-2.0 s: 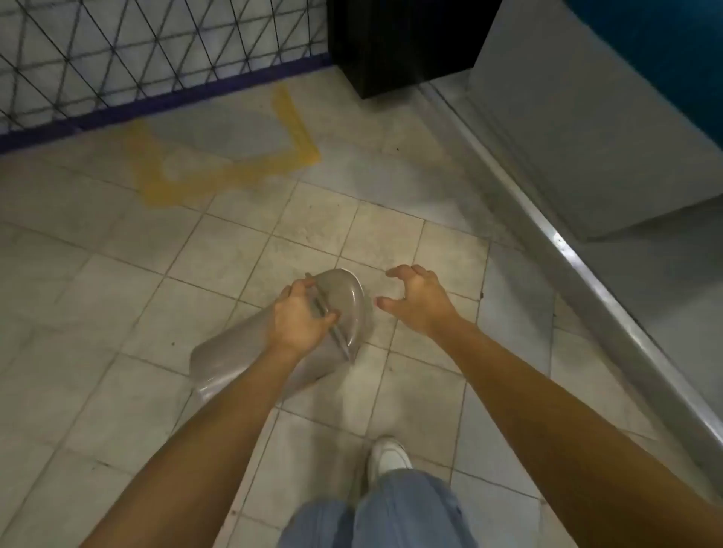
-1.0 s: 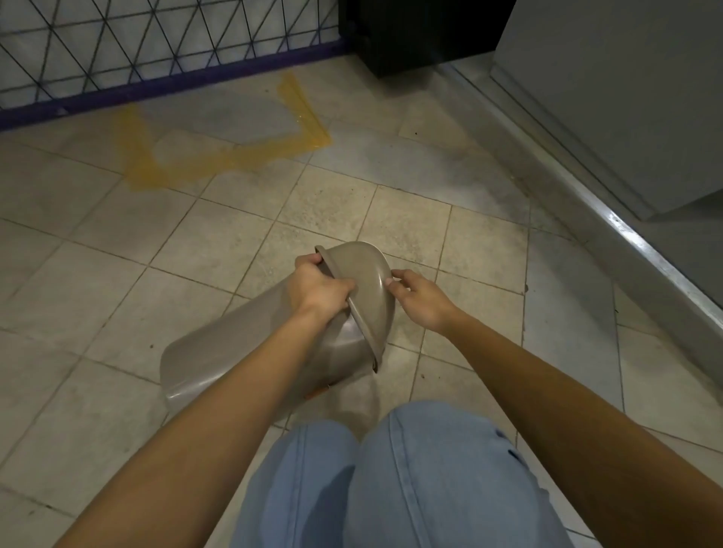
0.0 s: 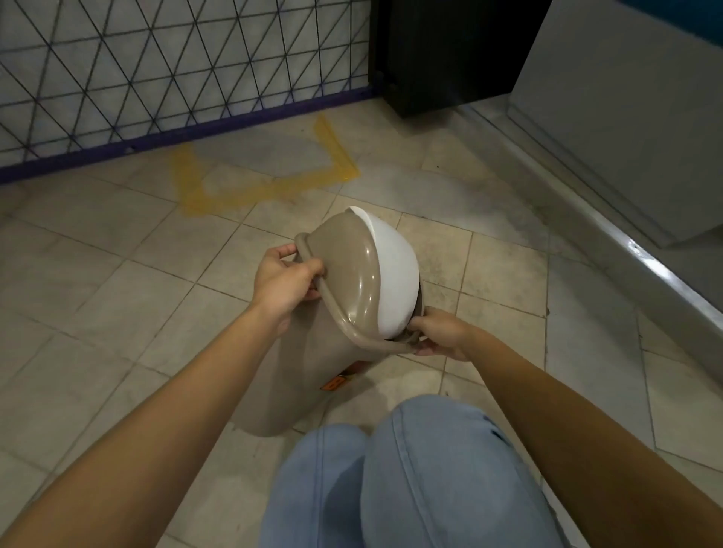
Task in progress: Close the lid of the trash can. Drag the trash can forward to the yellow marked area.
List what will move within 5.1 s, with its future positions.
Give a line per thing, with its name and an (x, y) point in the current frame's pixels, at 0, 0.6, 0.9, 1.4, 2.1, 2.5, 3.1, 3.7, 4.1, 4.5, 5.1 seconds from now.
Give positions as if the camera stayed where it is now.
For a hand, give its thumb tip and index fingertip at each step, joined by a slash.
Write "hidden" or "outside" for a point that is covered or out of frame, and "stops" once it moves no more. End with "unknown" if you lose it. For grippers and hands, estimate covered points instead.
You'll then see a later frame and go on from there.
beige trash can with white swing lid: (332, 316) (358, 277) (352, 279) (351, 279) (343, 269) (329, 246) (320, 213) (309, 181) (294, 170) (271, 152) (262, 135)
left hand: (323, 265)/(300, 245) (299, 272)/(284, 248) (286, 291)/(278, 263) (279, 277)/(261, 250) (321, 302)/(271, 253) (297, 269)/(257, 233) (287, 233)/(252, 202) (282, 203)/(245, 177) (263, 187)/(228, 165) (239, 170)/(209, 139) (248, 159)/(210, 148)
right hand: (404, 324)/(402, 321) (423, 285)/(437, 261) (409, 294)/(427, 258) (404, 296)/(426, 256) (381, 314)/(404, 218) (357, 284)/(389, 202) (345, 246)/(374, 171) (338, 211)/(358, 141) (319, 199)/(340, 130) (296, 183)/(314, 123) (286, 153)/(309, 117)

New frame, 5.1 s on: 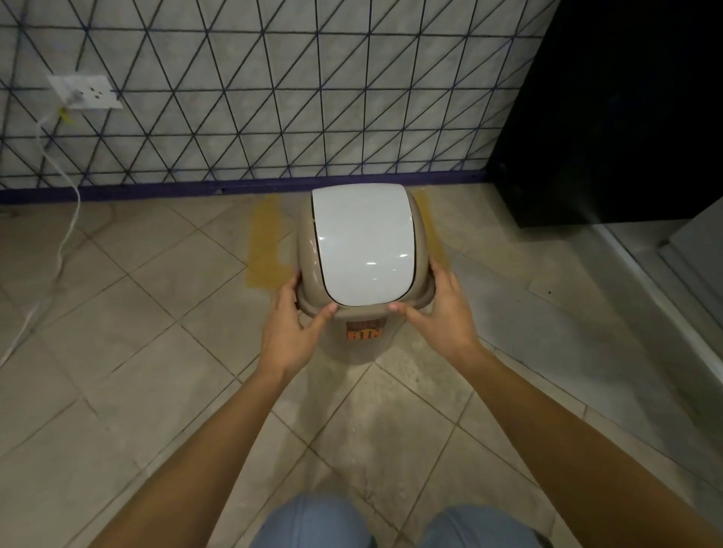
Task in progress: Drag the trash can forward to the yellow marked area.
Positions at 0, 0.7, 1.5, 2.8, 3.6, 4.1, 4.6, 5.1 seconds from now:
beige trash can with white swing lid: (363, 269) (361, 241) (351, 199) (349, 159) (350, 138) (349, 132) stops
left hand: (337, 302)/(296, 266) (330, 265)/(297, 236) (326, 223)/(296, 199) (331, 182)/(300, 160) (331, 158)/(301, 141) (331, 151)/(301, 134) stops
right hand: (386, 302)/(426, 253) (392, 270)/(419, 227) (379, 230)/(404, 195) (381, 183)/(397, 161) (377, 160)/(394, 141) (377, 149)/(392, 131) stops

